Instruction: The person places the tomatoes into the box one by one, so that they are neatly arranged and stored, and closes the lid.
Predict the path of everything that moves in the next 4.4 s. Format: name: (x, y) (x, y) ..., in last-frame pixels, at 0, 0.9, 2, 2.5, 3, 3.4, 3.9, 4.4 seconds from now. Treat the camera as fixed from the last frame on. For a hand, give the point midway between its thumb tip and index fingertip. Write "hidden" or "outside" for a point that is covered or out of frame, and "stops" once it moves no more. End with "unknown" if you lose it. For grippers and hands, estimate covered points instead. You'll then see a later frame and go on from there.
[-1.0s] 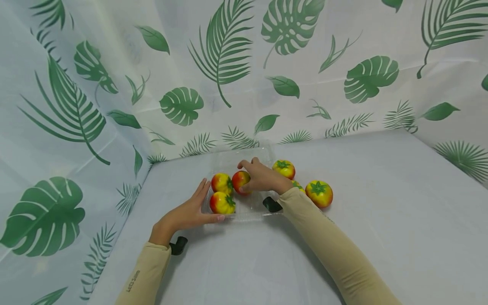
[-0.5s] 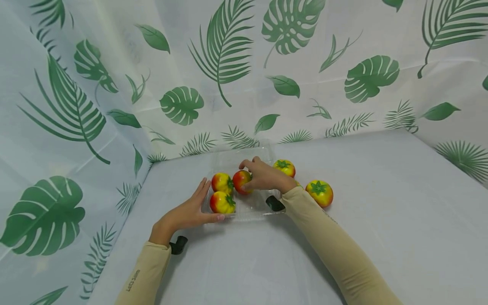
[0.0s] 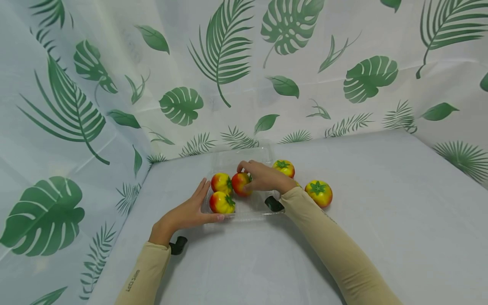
right hand: (249, 182) (248, 178) (257, 173) (263, 167) (273, 162) (278, 159) (296, 164) (312, 179)

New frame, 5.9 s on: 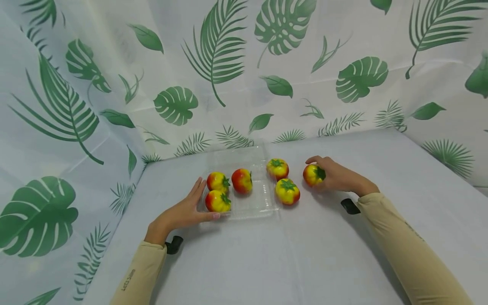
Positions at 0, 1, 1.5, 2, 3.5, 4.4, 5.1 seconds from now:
red and yellow tomato: (314, 175) (310, 165) (307, 163) (305, 160) (254, 167) (243, 189) (240, 196)
right hand: (317, 177) (317, 164) (314, 163) (312, 159) (262, 168) (250, 188) (250, 197)

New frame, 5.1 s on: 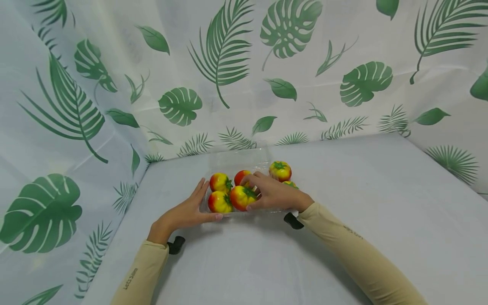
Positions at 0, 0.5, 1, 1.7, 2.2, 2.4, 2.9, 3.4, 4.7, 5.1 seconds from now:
right hand: (252, 199) (252, 198) (253, 200) (255, 202) (256, 204) (256, 204) (256, 200) (265, 181) (289, 170) (291, 170)

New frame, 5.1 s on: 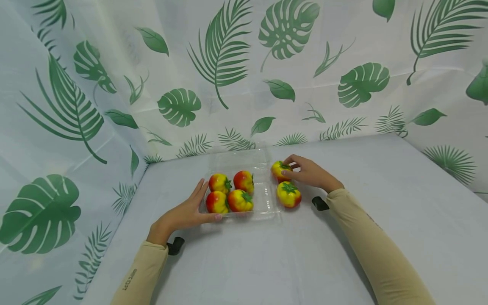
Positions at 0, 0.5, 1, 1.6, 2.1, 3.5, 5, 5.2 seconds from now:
red and yellow tomato: (282, 171) (286, 171) (287, 170) (290, 162) (284, 161) (261, 175) (261, 182) (261, 182)
right hand: (290, 171) (293, 171) (295, 169) (295, 158) (290, 157) (267, 173) (266, 180) (266, 179)

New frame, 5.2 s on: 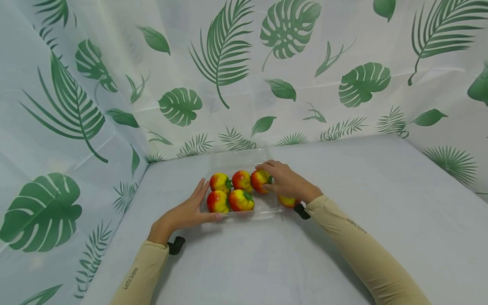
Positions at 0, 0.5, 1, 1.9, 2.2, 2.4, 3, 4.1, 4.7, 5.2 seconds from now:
red and yellow tomato: (288, 200) (288, 200) (288, 200) (288, 200) (288, 200) (288, 200) (289, 194) (291, 174) (290, 169) (285, 166)
right hand: (267, 179) (267, 177) (271, 173) (284, 180) (286, 186) (288, 187) (288, 190) (289, 175) (289, 169) (286, 166)

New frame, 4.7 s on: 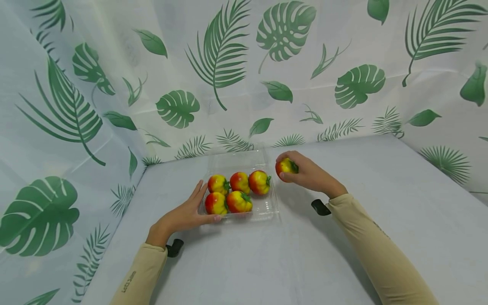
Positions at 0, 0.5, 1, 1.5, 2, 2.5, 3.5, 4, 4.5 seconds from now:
red and yellow tomato: (287, 169) (282, 167) (269, 175) (261, 182) (260, 188) (261, 191) (261, 198) stops
right hand: (287, 170) (283, 167) (272, 174) (263, 181) (263, 188) (264, 193) (264, 200) (264, 201) (265, 181)

